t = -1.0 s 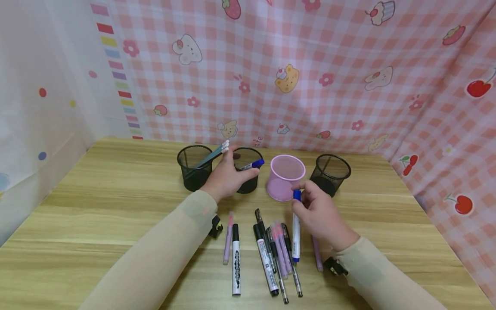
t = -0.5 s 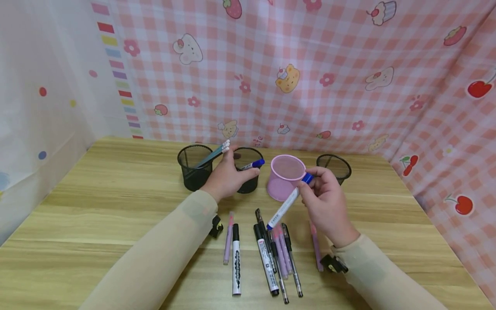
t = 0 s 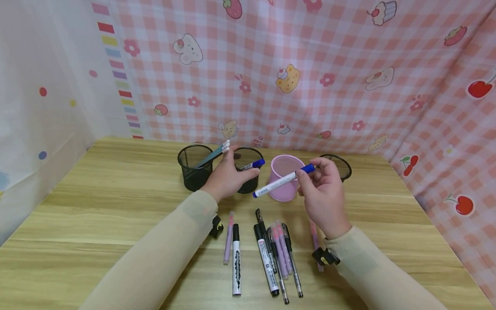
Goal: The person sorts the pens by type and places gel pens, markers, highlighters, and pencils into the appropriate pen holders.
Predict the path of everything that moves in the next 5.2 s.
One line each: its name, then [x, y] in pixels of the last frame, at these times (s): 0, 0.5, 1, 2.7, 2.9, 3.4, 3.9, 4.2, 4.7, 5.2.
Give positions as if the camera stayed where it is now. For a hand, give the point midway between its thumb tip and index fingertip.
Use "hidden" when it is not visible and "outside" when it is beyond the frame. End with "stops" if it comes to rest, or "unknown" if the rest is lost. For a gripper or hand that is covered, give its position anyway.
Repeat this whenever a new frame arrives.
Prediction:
white marker with blue cap: [284, 181] [280, 176] [279, 176] [279, 169] [279, 169] [283, 165] [285, 153] [269, 160] [251, 166] [249, 166]
right hand: [299, 166] [297, 163] [294, 163] [294, 157] [293, 157] [299, 151] [300, 144] [284, 150] [267, 158] [268, 160]

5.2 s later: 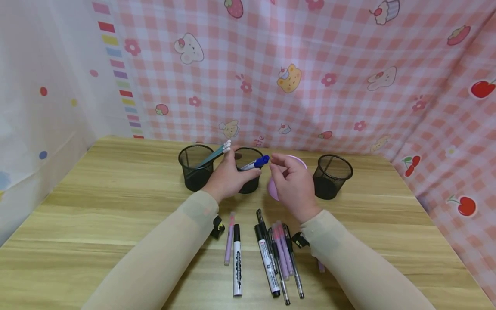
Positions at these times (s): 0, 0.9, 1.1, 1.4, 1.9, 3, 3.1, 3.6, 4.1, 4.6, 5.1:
white marker with black cap and black end: [267, 261] [267, 261] [267, 261] [267, 261] [267, 261] [266, 261] [265, 256] [261, 225] [260, 205] [258, 200] [261, 192]
right hand: [269, 160] [301, 206] [301, 210] [284, 215] [269, 222] [250, 231] [250, 227] [261, 198] [269, 182] [268, 178] [273, 173]

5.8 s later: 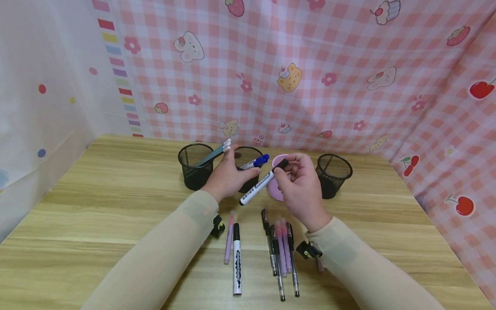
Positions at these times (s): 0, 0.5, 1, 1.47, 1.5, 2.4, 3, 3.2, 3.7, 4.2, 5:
white marker with black cap and black end: [263, 182] [264, 177] [267, 171] [275, 160] [276, 159] [270, 157] [265, 161] [265, 161] [263, 162] [258, 163] [254, 165]
right hand: [277, 165] [279, 162] [283, 155] [293, 146] [294, 146] [288, 149] [284, 155] [283, 156] [280, 157] [275, 158] [271, 159]

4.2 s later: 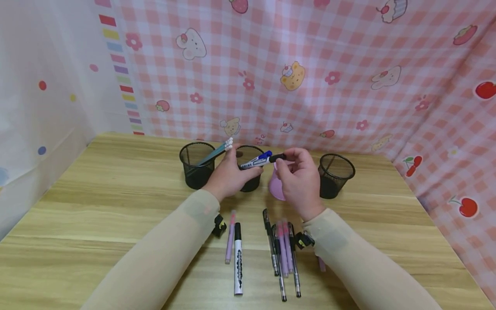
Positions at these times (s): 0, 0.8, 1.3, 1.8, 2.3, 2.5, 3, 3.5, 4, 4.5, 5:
right hand: [278, 157] [273, 158] [272, 159] [271, 159] [270, 159] [269, 159] [269, 159] [269, 160] [259, 180] [243, 214] [247, 218]

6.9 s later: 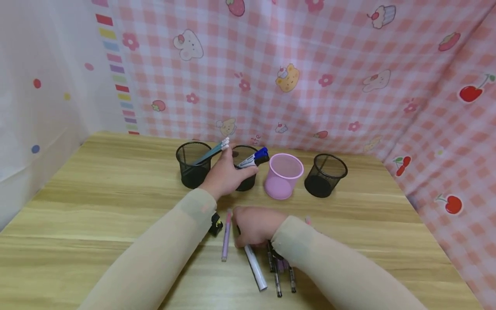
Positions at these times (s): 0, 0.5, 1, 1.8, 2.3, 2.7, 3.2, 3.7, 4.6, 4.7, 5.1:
white marker with black cap and bold lettering: [250, 255] [275, 238] [274, 167] [261, 153] [249, 161] stops
right hand: [238, 233] [257, 213] [278, 146] [274, 140] [262, 149] [259, 152] [258, 154] [266, 154] [268, 160] stops

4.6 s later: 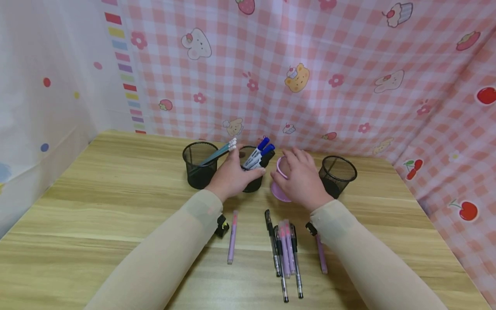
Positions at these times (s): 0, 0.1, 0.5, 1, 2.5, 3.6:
right hand: [275, 161] [275, 161] [276, 162] [277, 163] [279, 167] [285, 169]

